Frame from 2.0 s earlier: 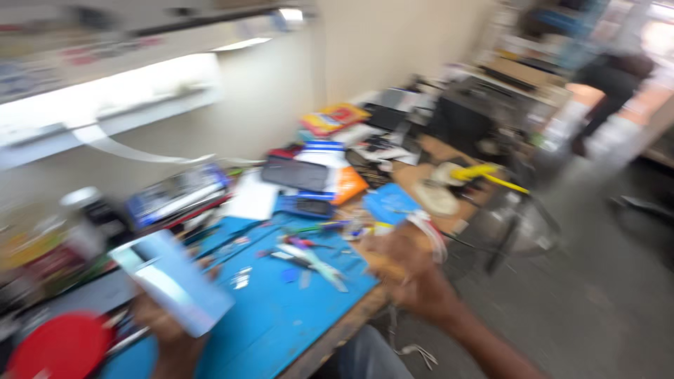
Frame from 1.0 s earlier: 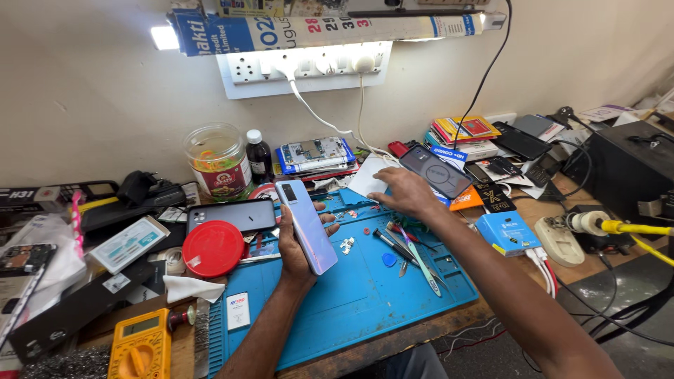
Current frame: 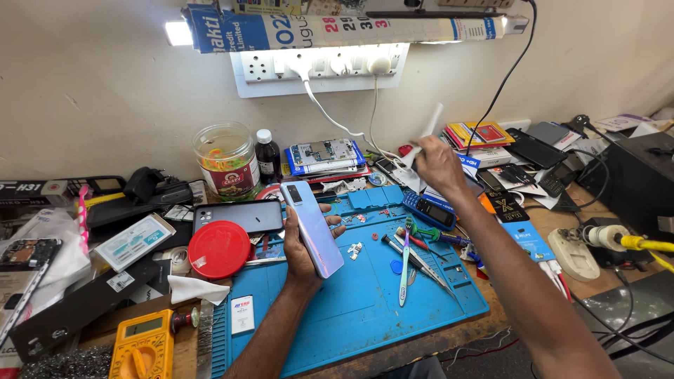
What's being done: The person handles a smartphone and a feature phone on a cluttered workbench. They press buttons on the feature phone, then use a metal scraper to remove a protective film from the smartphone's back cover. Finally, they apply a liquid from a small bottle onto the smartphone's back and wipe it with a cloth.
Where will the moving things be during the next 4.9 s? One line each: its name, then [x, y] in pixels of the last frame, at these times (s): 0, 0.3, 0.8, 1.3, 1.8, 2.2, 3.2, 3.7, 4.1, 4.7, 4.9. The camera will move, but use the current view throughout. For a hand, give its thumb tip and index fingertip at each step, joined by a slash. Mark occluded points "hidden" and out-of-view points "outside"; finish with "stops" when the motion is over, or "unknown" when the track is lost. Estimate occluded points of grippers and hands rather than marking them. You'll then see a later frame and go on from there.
light blue smartphone: [313, 230] [313, 229] [315, 230] [312, 231] [313, 233] [312, 232] [313, 233] [313, 233] [314, 234] [316, 234] [338, 246]
blue feature phone: [429, 210] [429, 210] [430, 211] [426, 223] stops
dark phone case with ring: [443, 174] [443, 174] [443, 174] [437, 163] [439, 170] [441, 172] [441, 170] [454, 177] [465, 182] stops
white paper sheet: [427, 132] [386, 144] stops
blue and white HD+ Combo pack: [464, 165] [464, 165] [464, 165] [464, 165] [447, 199] [474, 160] [484, 200] stops
left hand: [286, 213]/[319, 203] [285, 212]/[319, 203] [288, 213]/[321, 204] [284, 215]/[316, 203] [286, 218]/[316, 204] [284, 218]/[315, 204] [286, 217]/[315, 205] [286, 217]/[317, 207] [286, 216]/[320, 207] [291, 218]/[323, 210] [348, 224]/[340, 199]
right hand: [418, 156]/[412, 143] [413, 185]/[398, 175] [421, 203]/[418, 195] [424, 209]/[422, 186] [448, 180]/[433, 183] [453, 206]/[450, 199] [434, 170]/[439, 176] [431, 173]/[432, 172] [395, 182]/[405, 175] [398, 181]/[401, 177] [390, 192]/[396, 181]

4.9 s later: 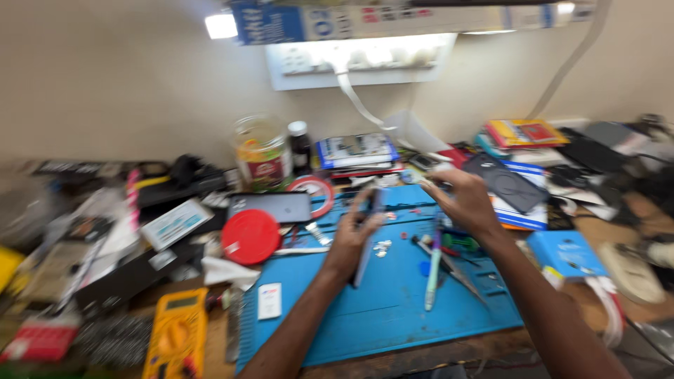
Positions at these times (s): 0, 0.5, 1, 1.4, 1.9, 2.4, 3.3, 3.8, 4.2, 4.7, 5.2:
light blue smartphone: [368, 240] [378, 282] [378, 286] [358, 291] stops
blue feature phone: [462, 223] [462, 223] [462, 223] [462, 223] [462, 219] [468, 200] [344, 185] [338, 187] [337, 188] [343, 187] [343, 188]
left hand: [379, 219]/[371, 192] [384, 311]/[376, 257] [382, 310]/[375, 260] [162, 247]/[168, 235] [358, 222]/[353, 183] [389, 218]/[386, 192] [349, 200]/[343, 176] [347, 203]/[337, 179] [348, 203]/[337, 182] [336, 203]/[335, 175] [338, 202]/[341, 176]
right hand: [424, 188]/[431, 178] [443, 269]/[448, 255] [429, 250]/[435, 243] [434, 252]/[435, 237] [475, 228]/[471, 205] [470, 191]/[462, 169] [397, 197]/[398, 178] [388, 205]/[389, 189] [386, 207]/[388, 190] stops

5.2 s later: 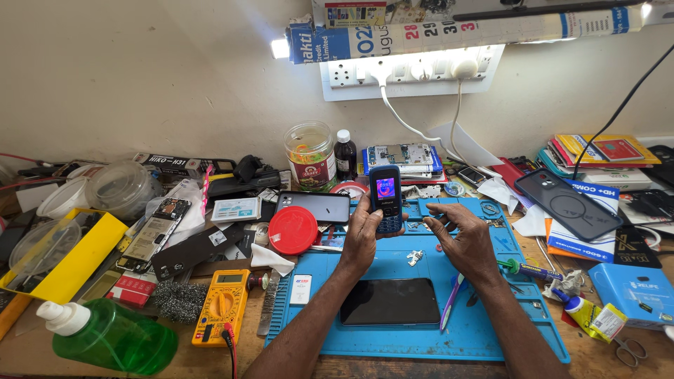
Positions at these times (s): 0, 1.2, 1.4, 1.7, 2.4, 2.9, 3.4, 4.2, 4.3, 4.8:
blue feature phone: [385, 199] [401, 204] [401, 206] [406, 209] stops
left hand: [379, 212]/[385, 187] [393, 212]/[400, 197] [394, 213]/[402, 197] [399, 216]/[404, 197] [399, 224]/[398, 199] [401, 230]/[398, 199] [402, 232]/[399, 198] [405, 234]/[401, 197] [404, 234]/[401, 197] [399, 238]/[399, 197]
right hand: [427, 224]/[430, 208] [403, 241]/[413, 205] [415, 226]/[412, 204] [415, 226]/[411, 208] [416, 227]/[413, 211] [417, 226]/[416, 208] stops

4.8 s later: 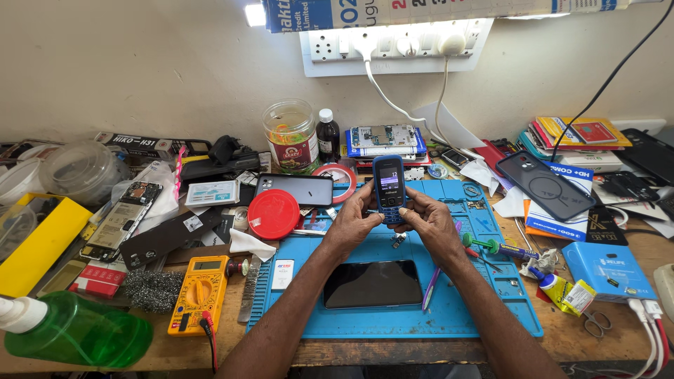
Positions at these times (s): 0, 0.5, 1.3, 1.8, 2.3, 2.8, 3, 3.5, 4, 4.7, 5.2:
right hand: [401, 211]/[399, 187] [401, 210]/[398, 189] [398, 215]/[398, 190] [399, 215]/[397, 192] [400, 215]/[395, 192] [394, 222]/[394, 193] [396, 220]/[393, 193] [398, 222]/[394, 191] [393, 226]/[394, 191] stops

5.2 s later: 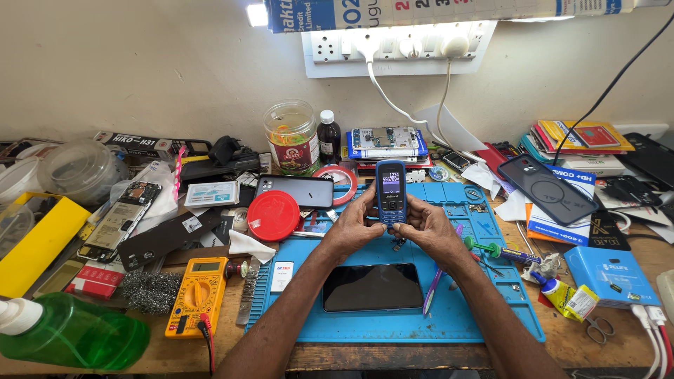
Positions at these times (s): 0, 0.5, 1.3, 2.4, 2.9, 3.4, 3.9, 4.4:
left hand: [383, 230]/[380, 181] [394, 229]/[362, 159] [395, 233]/[365, 158] [396, 233]/[363, 158] [394, 233]/[362, 156] [393, 235]/[363, 156] [397, 238]/[373, 162] [398, 240]/[376, 164]
right hand: [395, 229]/[394, 195] [395, 229]/[394, 192] [396, 228]/[390, 196] [395, 227]/[390, 196] [404, 226]/[387, 198] [399, 225]/[389, 198] [406, 215]/[398, 200] [409, 212]/[400, 207]

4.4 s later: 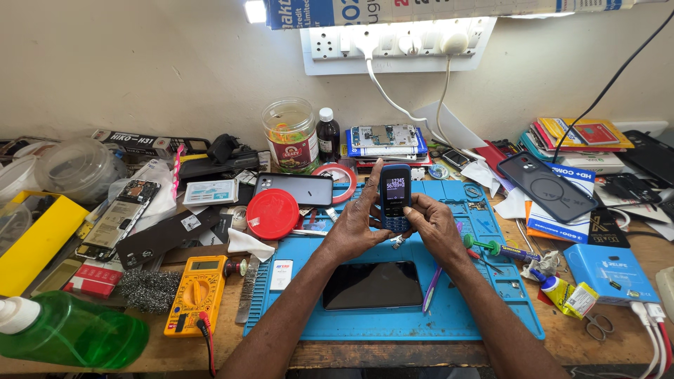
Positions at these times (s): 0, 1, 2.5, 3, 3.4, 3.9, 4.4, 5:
left hand: [397, 237]/[376, 161] [381, 213]/[376, 161] [387, 218]/[375, 162] [386, 219]/[375, 162] [384, 218]/[374, 162] [383, 218]/[374, 161] [386, 218]/[374, 161] [390, 219]/[374, 162]
right hand: [408, 209]/[399, 204] [396, 219]/[396, 192] stops

